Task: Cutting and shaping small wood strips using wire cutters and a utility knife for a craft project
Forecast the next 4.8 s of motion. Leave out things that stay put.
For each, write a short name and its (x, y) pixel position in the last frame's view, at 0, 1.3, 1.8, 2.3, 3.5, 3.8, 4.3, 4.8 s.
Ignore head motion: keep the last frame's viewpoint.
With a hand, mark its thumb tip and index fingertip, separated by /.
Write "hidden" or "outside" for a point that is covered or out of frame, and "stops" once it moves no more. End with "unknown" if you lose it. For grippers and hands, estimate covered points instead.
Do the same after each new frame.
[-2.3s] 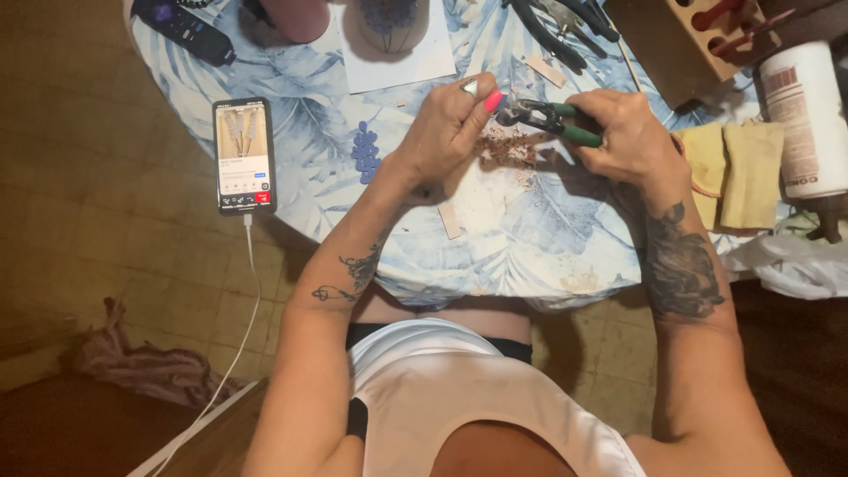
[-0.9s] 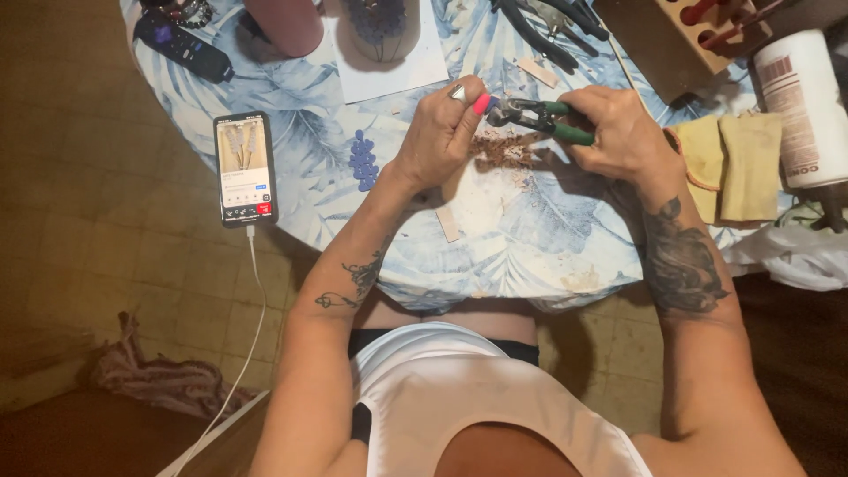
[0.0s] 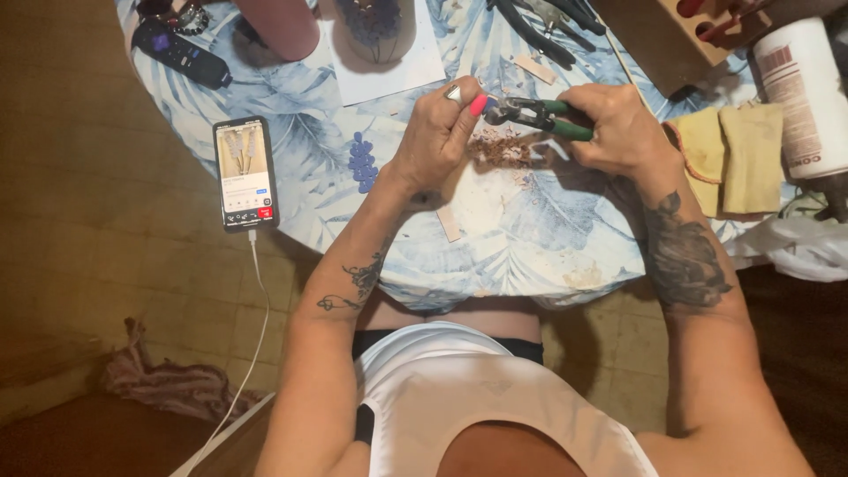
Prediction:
right hand: (563, 129)/(563, 123) (567, 134)/(571, 130) (565, 130)/(573, 131) (571, 138)/(556, 116) (557, 133)/(551, 121) (555, 135)/(544, 116) (553, 129)/(561, 134) (556, 133)/(546, 116)

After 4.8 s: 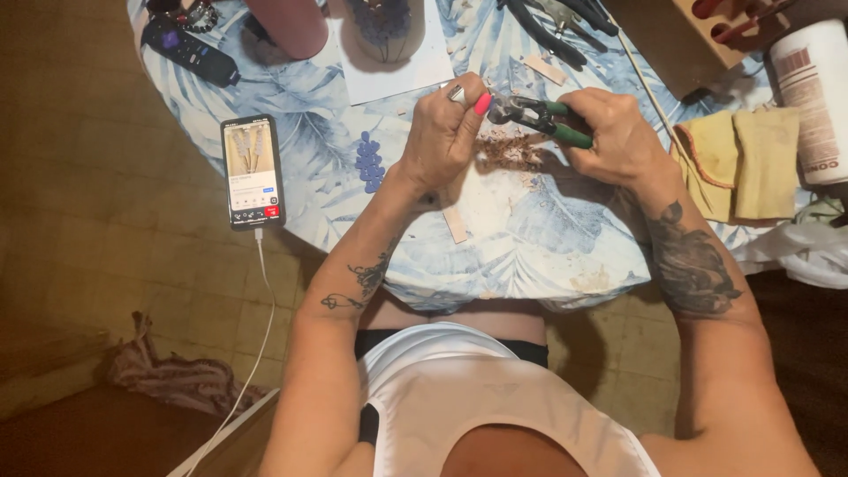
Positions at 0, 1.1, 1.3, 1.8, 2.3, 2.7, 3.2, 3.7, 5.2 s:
green-handled cutting nippers: (538, 117) (544, 120) (542, 119) (542, 120) (542, 121) (543, 121) (544, 119) (543, 122) (634, 89)
small blue craft piece: (493, 101) (495, 104) (494, 105) (496, 107) (497, 108) (497, 109) (495, 108) hidden (506, 133)
left hand: (482, 97)/(473, 122) (484, 100)/(471, 127) (486, 102)/(471, 128) (489, 102)/(474, 127) (490, 103)/(472, 125) (488, 104)/(475, 128) (488, 102)/(469, 128) (488, 104)/(470, 128) (503, 130)/(482, 154)
right hand: (566, 135)/(556, 117) (565, 135)/(563, 123) (567, 136)/(559, 117) (570, 135)/(571, 131) (572, 133)/(569, 123) (570, 134)/(566, 124) (573, 137)/(563, 120) (568, 134)/(569, 129) (526, 142)/(550, 119)

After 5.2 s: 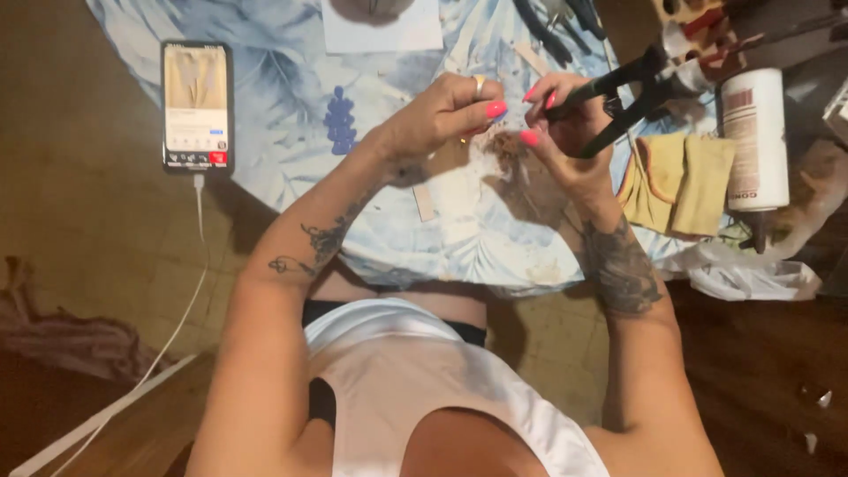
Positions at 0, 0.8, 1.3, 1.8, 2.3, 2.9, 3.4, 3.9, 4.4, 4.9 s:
green-handled cutting nippers: (636, 95) (585, 117) (579, 135) (573, 134) (566, 99) (527, 110) (520, 114) (523, 122) (521, 125) (529, 117)
small blue craft piece: (505, 117) (508, 129) (508, 127) (518, 127) (504, 106) (485, 77) (483, 85) (486, 90) (488, 94) (490, 98)
left hand: (504, 113)/(476, 135) (508, 124)/(482, 145) (513, 118)/(491, 141) (513, 125)/(514, 141) (489, 93)/(486, 117) (480, 76)/(451, 104) (482, 81)/(452, 105) (483, 94)/(445, 112) (483, 99)/(442, 115) (488, 89)/(459, 110)
right hand: (521, 130)/(551, 110) (506, 133)/(532, 113) (509, 135)/(535, 114) (510, 132)/(538, 111) (531, 113)/(539, 108) (533, 133)/(535, 112) (536, 138)/(535, 116) (549, 148)/(539, 113) (551, 142)/(549, 135) (551, 140)/(548, 127)

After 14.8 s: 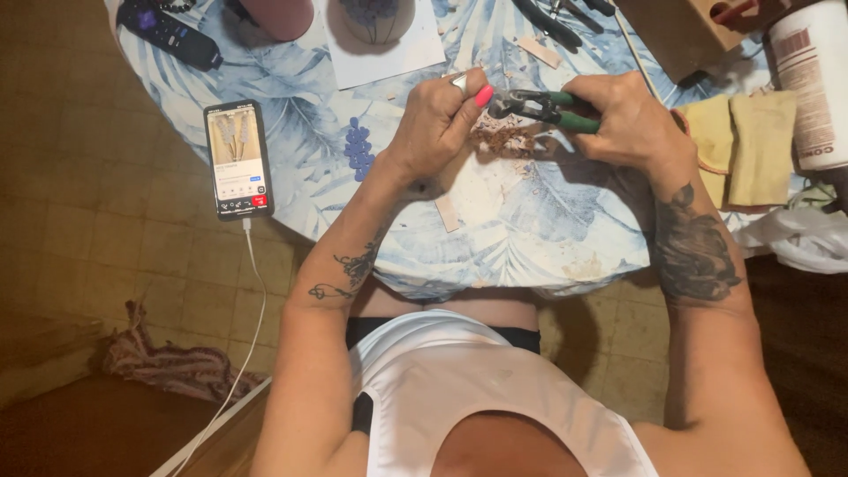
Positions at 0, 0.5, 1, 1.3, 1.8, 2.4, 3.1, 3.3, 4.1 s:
green-handled cutting nippers: (543, 107) (542, 107) (542, 108) (539, 111) (548, 95) (548, 49) (562, 60) (561, 62) (649, 126)
small blue craft piece: (494, 95) hidden hidden hidden hidden (462, 57) (467, 56) (470, 57) (493, 72)
left hand: (484, 93)/(456, 129) (486, 93)/(459, 124) (489, 92)/(465, 122) (489, 96)/(457, 125) (480, 95)/(462, 114) (463, 65)/(462, 56) (461, 55)/(476, 44) (466, 60)/(478, 46) (488, 75)/(488, 51)
right hand: (574, 124)/(573, 115) (576, 124)/(575, 114) (581, 126)/(565, 109) (579, 129)/(565, 107) (562, 119)/(563, 97) (529, 90)/(527, 80) (543, 98)/(537, 89) (536, 99)/(537, 87) (626, 160)/(685, 139)

